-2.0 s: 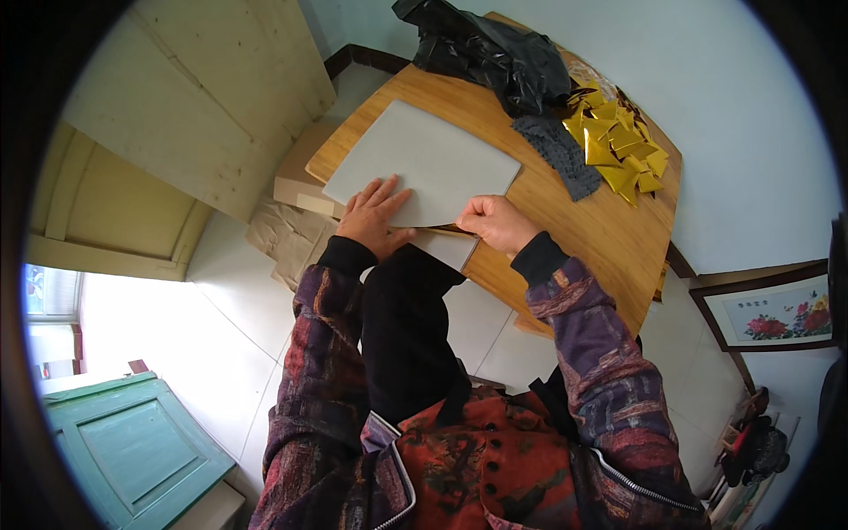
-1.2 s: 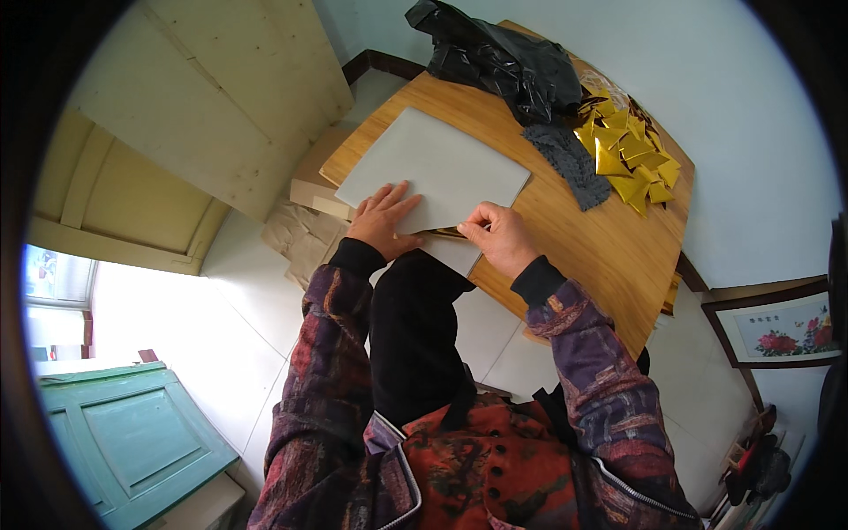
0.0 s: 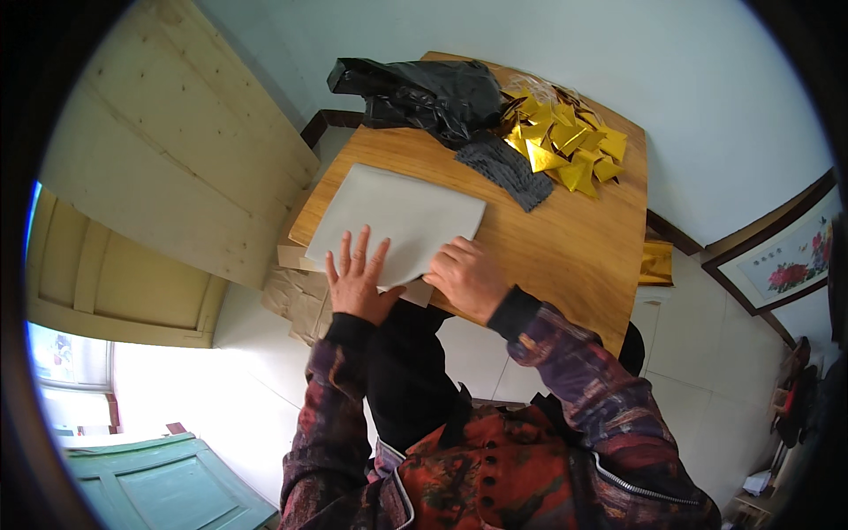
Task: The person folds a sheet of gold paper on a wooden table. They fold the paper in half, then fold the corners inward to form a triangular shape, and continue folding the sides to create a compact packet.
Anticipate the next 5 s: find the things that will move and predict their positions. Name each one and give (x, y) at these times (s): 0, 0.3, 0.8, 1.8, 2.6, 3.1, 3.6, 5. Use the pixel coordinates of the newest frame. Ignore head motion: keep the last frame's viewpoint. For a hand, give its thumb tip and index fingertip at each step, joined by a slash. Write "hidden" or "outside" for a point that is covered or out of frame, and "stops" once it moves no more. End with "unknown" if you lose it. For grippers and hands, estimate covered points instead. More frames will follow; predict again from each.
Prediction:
gold foil sheet with grey back: (398, 225) (501, 269) (549, 285) (557, 317) (551, 321) stops
left hand: (399, 292)/(385, 240) (471, 315)/(488, 309) (500, 323)/(512, 321) (486, 310)/(480, 316) (481, 309)/(477, 313) (479, 283)/(476, 292) (471, 288)/(467, 294) (473, 293)/(466, 300)
right hand: (426, 280)/(440, 275) (544, 337)/(555, 335) (589, 348)/(590, 346) (611, 337)/(606, 349) (601, 357)/(607, 346) (597, 345)/(608, 337) (602, 346)/(602, 338) (604, 344)/(607, 331)

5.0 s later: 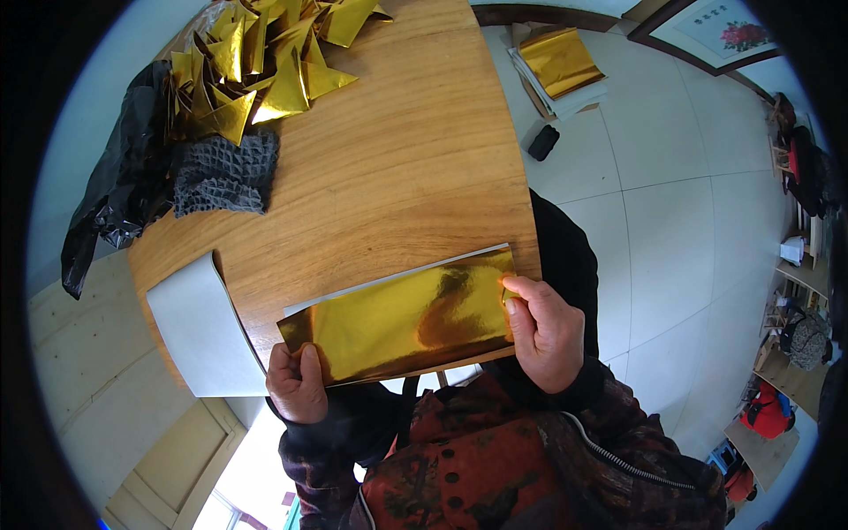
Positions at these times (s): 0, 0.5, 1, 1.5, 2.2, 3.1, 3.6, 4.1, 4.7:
left hand: (306, 343)/(304, 360) (306, 344)/(305, 358) (308, 345)/(305, 358) (308, 346)/(306, 355) (331, 347)/(323, 348) (329, 346)/(294, 322) (312, 344)/(288, 321) (308, 345)/(296, 326) (309, 344)/(297, 325)
right hand: (516, 299)/(510, 279) (511, 300)/(510, 282) (516, 297)/(510, 280) (515, 296)/(510, 276) (533, 294)/(526, 276) (535, 294)/(529, 275) (518, 292)/(514, 271) (512, 302)/(510, 278) (517, 297)/(514, 269)

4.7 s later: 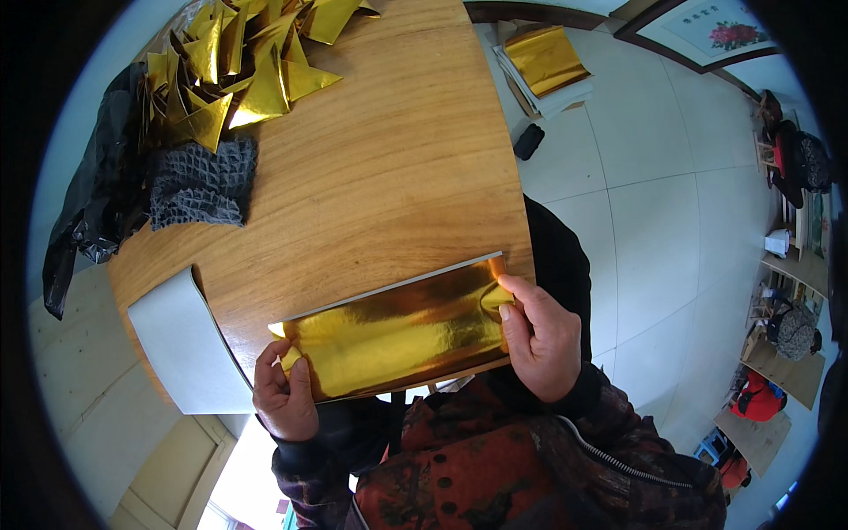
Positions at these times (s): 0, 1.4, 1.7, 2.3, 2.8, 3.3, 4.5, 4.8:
left hand: (296, 359)/(282, 340) (298, 358)/(285, 339) (299, 357)/(286, 339) (301, 356)/(288, 338) (299, 357)/(286, 336) (299, 357)/(285, 337) (323, 355)/(305, 334) (322, 357)/(305, 337)
right hand: (509, 306)/(506, 277) (515, 303)/(511, 271) (515, 302)/(514, 270) (517, 299)/(516, 267) (515, 299)/(511, 267) (506, 302)/(504, 272) (533, 299)/(529, 267) (530, 303)/(525, 270)

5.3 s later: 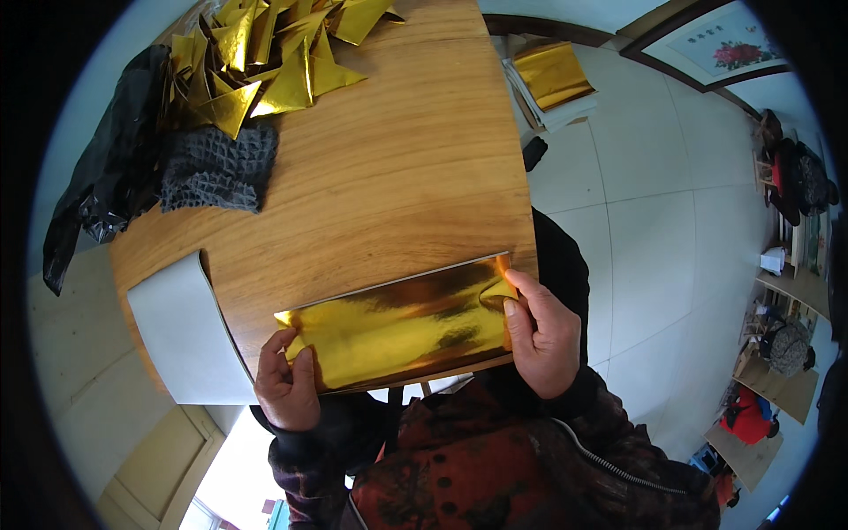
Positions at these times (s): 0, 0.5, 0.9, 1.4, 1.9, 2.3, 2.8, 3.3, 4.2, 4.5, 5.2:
gold foil sheet with grey back: (400, 325) (400, 324) (398, 321) (393, 303) (392, 287) (383, 285) (387, 292) (385, 293) (386, 288) (387, 289) (393, 281)
left hand: (301, 350)/(289, 329) (301, 349)/(289, 327) (304, 342)/(292, 318) (308, 316)/(298, 297) (306, 301)/(299, 287) (454, 321)/(448, 291) (492, 345)/(469, 285) (481, 344)/(468, 287) (472, 343)/(479, 290) (473, 343)/(504, 305) (490, 346)/(510, 300)
right hand: (512, 304)/(513, 271) (513, 302)/(512, 271) (510, 298)/(509, 269) (497, 294)/(507, 256) (489, 299)/(502, 243) (492, 299)/(498, 243) (490, 301)/(499, 244) (488, 303)/(498, 245) (504, 289)/(497, 243) (511, 282)/(498, 241) (500, 298)/(501, 240)

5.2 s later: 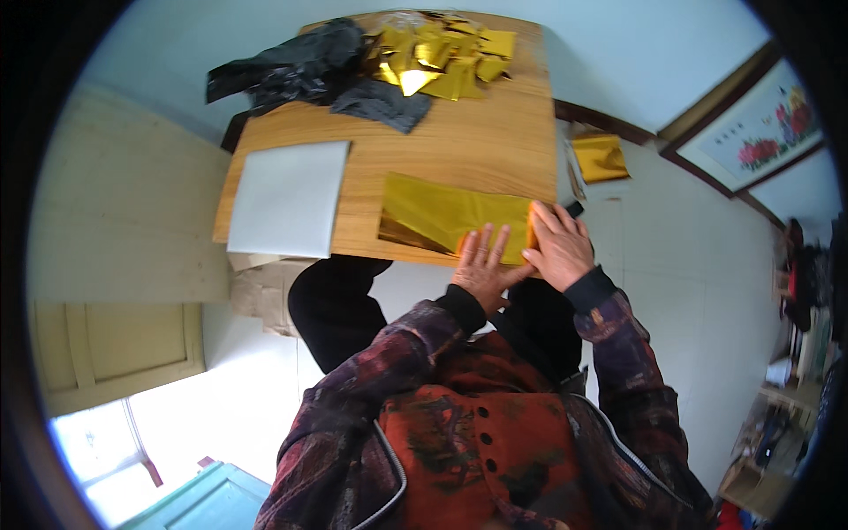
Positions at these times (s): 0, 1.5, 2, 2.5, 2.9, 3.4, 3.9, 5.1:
gold foil sheet with grey back: (458, 221) (465, 228) (463, 225) (462, 233) (460, 232) (461, 238) (452, 247) (455, 229)
left hand: (508, 305)/(532, 263) (486, 257)/(461, 211) (436, 267)/(406, 225) (537, 281)/(525, 226) (437, 293)/(425, 239) (406, 289)/(404, 248) (403, 290)/(396, 251) (406, 286)/(398, 238)
right hand: (526, 253)/(535, 211) (530, 265)/(542, 212) (531, 267)/(543, 213) (528, 272)/(536, 221) (522, 273)/(535, 218) (524, 277)/(537, 220) (464, 314)/(472, 243) (521, 267)/(537, 235)

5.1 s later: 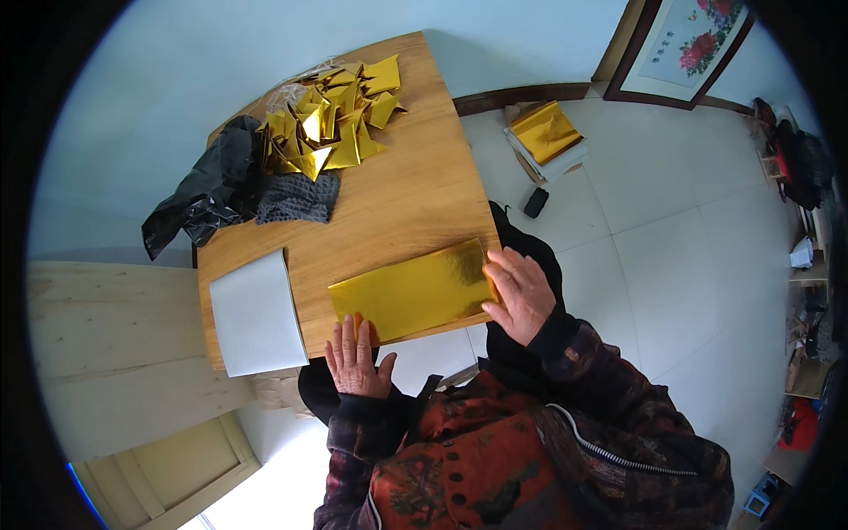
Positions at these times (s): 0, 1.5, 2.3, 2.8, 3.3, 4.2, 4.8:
gold foil sheet with grey back: (411, 293) (395, 288) (393, 292) (392, 294) (394, 294) (389, 289) (396, 286)
left hand: (391, 357)/(363, 321) (480, 332)/(462, 279) (475, 338)/(462, 291) (472, 340)/(462, 294) (472, 339)/(462, 289) (476, 335)/(473, 292) (379, 331)/(346, 295)
right hand: (487, 306)/(491, 269) (495, 272)/(494, 242) (496, 274)/(489, 254) (488, 281)/(480, 266) (486, 281)/(481, 265) (479, 298)/(468, 263) (469, 314)/(472, 250)

